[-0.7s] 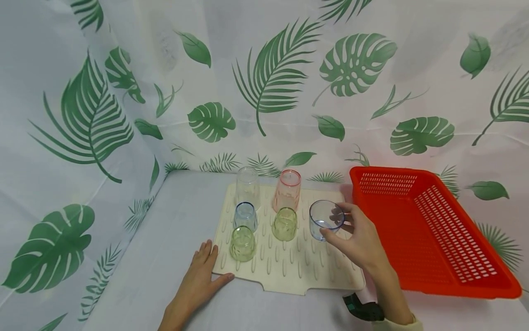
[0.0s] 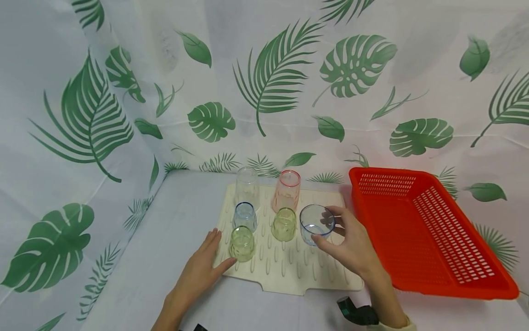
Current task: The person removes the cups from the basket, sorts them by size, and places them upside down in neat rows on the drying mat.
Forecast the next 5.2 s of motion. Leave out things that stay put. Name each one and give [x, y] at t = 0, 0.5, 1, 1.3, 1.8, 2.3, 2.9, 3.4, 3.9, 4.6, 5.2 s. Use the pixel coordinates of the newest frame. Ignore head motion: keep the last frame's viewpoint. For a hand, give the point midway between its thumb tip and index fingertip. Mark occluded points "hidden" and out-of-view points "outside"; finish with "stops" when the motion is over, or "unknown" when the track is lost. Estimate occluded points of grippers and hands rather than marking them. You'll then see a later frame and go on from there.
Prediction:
clear blue-tinted cup: [316, 224] [300, 233] [285, 246] [282, 247] [278, 250] [275, 249] [272, 244] [286, 244] [284, 247] [280, 252] [276, 257]
left hand: [237, 244] [262, 238] [284, 243] [286, 245] [286, 249] [283, 249] [277, 245] [281, 249] [281, 250] [268, 238] [252, 226]
right hand: [328, 223] [311, 233] [297, 244] [293, 247] [288, 249] [283, 250] [288, 251] [304, 238] [301, 239] [294, 243] [285, 248]

